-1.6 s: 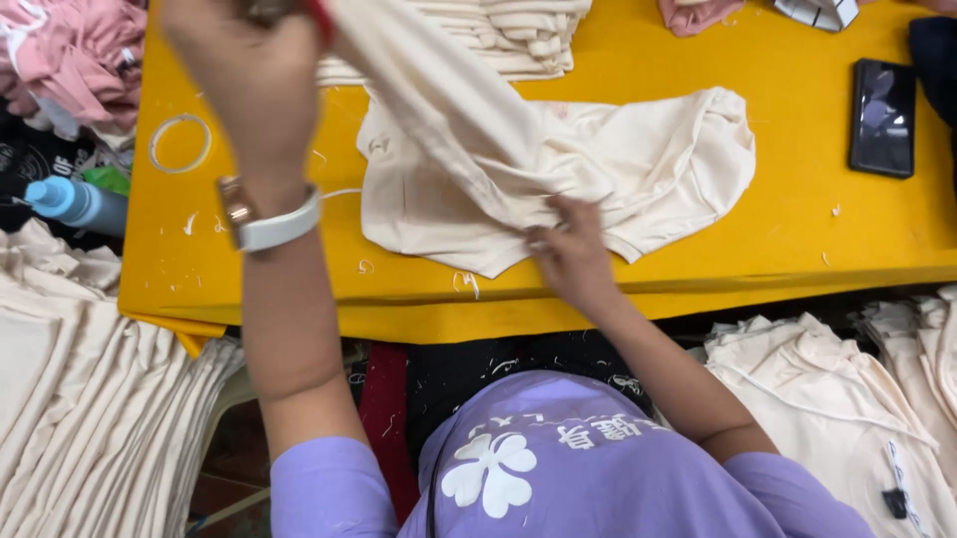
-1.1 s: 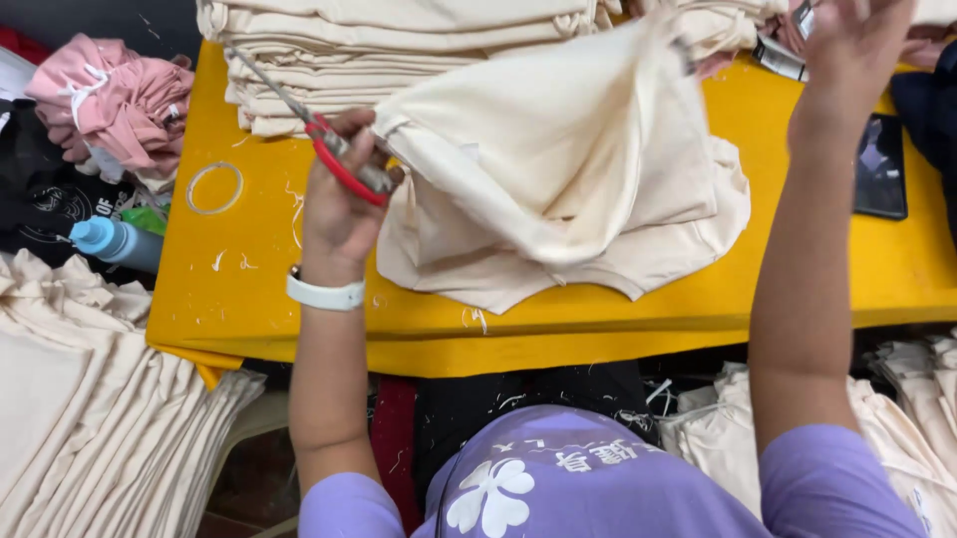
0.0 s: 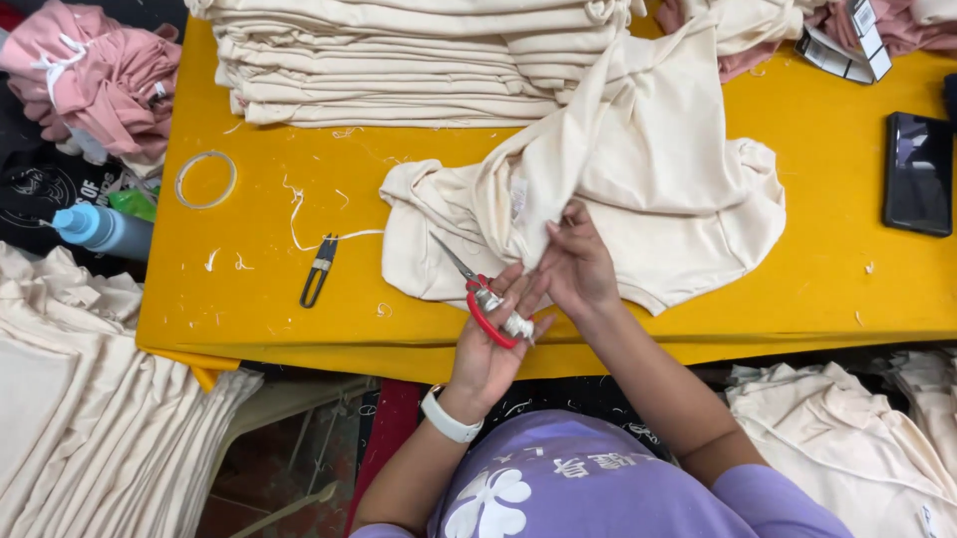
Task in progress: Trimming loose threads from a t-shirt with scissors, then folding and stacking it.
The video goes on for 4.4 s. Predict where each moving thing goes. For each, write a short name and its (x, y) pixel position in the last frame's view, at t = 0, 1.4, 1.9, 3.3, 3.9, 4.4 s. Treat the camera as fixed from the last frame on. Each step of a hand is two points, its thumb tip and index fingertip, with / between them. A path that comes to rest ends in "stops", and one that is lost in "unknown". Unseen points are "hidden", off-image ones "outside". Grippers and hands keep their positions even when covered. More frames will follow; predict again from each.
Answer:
red-handled scissors: (477, 284) (513, 297) (538, 294) (553, 289) stops
left hand: (510, 297)/(512, 263) (504, 332)/(501, 297) (525, 329)/(526, 299) (542, 325)/(546, 301) stops
right hand: (553, 224)/(568, 211) (576, 259)/(601, 218) (573, 264)/(600, 219) (584, 259)/(607, 215) (585, 261)/(608, 218) (585, 267)/(609, 215)

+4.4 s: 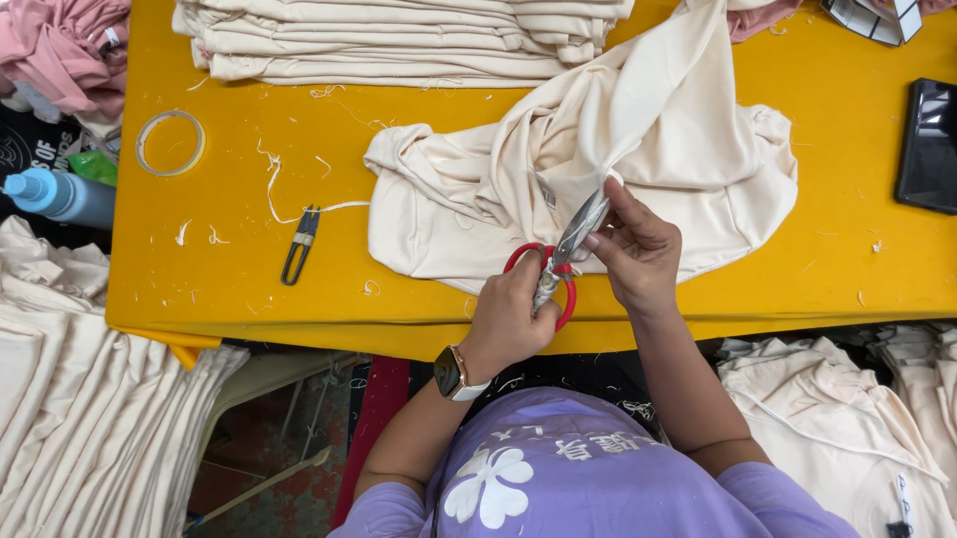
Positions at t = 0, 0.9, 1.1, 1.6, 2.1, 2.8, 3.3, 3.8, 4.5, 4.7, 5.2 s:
right hand: (586, 240)/(614, 185) (603, 227)/(626, 188) (593, 234)/(624, 181) (601, 231)/(629, 184) (607, 230)/(631, 187) (610, 231)/(638, 187) (607, 234)/(636, 184) (597, 240)/(630, 184) (610, 236)/(635, 190) (607, 236)/(635, 186) (614, 230)/(639, 190)

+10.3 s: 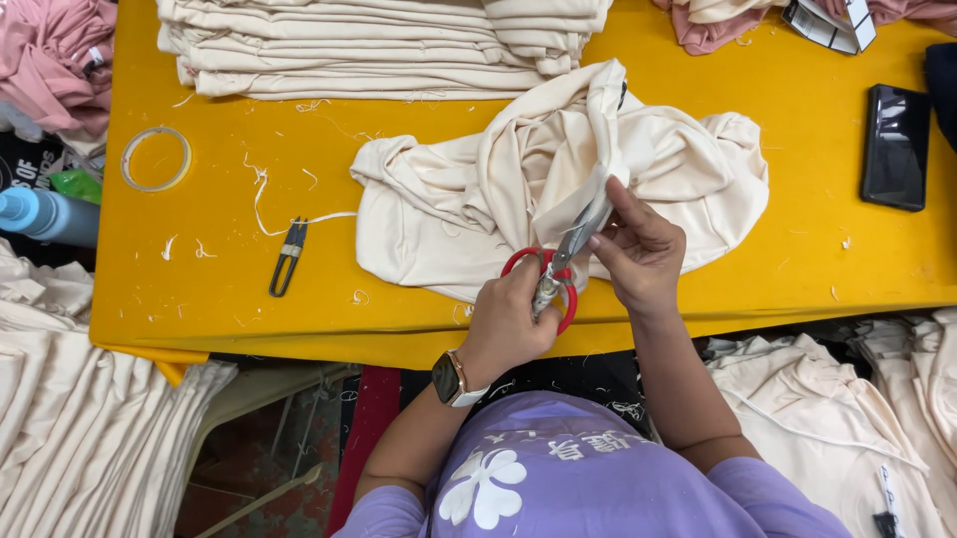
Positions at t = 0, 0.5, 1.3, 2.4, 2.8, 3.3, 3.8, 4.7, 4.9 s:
right hand: (590, 239)/(618, 187) (599, 235)/(622, 190) (600, 239)/(625, 189) (610, 236)/(624, 199) (605, 242)/(628, 190) (602, 241)/(625, 189) (607, 232)/(627, 189) (597, 238)/(633, 178) (604, 233)/(633, 185)

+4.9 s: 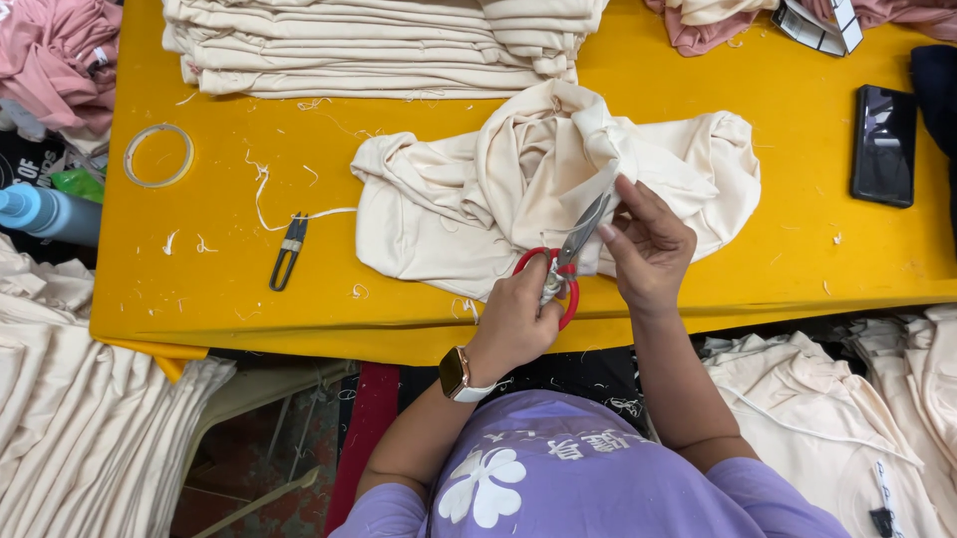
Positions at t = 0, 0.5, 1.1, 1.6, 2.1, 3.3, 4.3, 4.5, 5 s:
red-handled scissors: (564, 263) (566, 258) (571, 261) (572, 261) (576, 259) (569, 256) (572, 248) stops
left hand: (550, 304)/(553, 286) (554, 299)/(555, 279) (561, 304)/(558, 277) (556, 301)/(559, 279) (560, 303)/(563, 277) (558, 300)/(557, 279) (563, 297)/(565, 266) (562, 294)/(566, 272) (563, 288)/(567, 267)

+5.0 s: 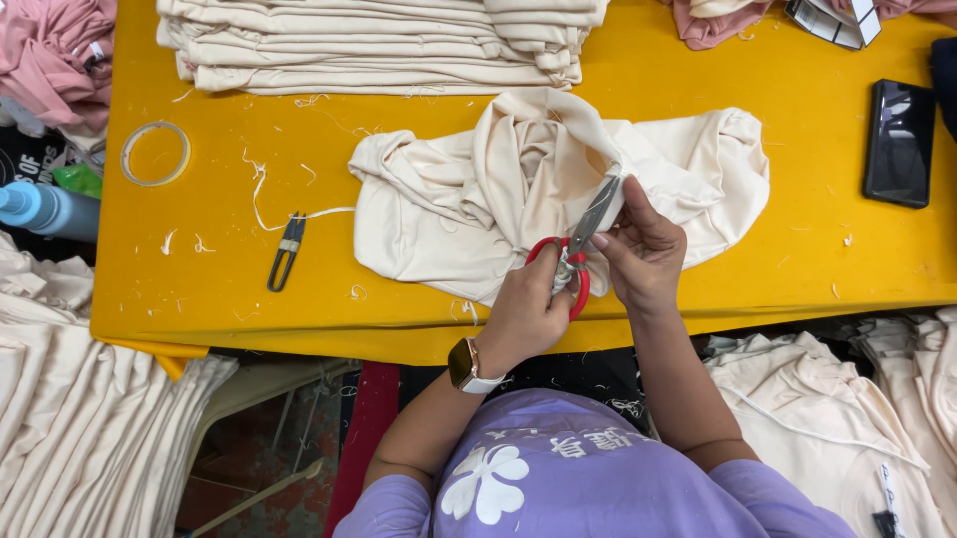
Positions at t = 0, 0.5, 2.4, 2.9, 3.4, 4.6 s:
cream t-shirt: (556, 187) (560, 190) hidden hidden (648, 11) (566, 83)
red-handled scissors: (573, 251) (432, 203) (260, 231) stops
left hand: (564, 292)/(568, 271) (444, 247)/(415, 207) unknown
right hand: (594, 240)/(633, 182) (618, 233)/(666, 170) unknown

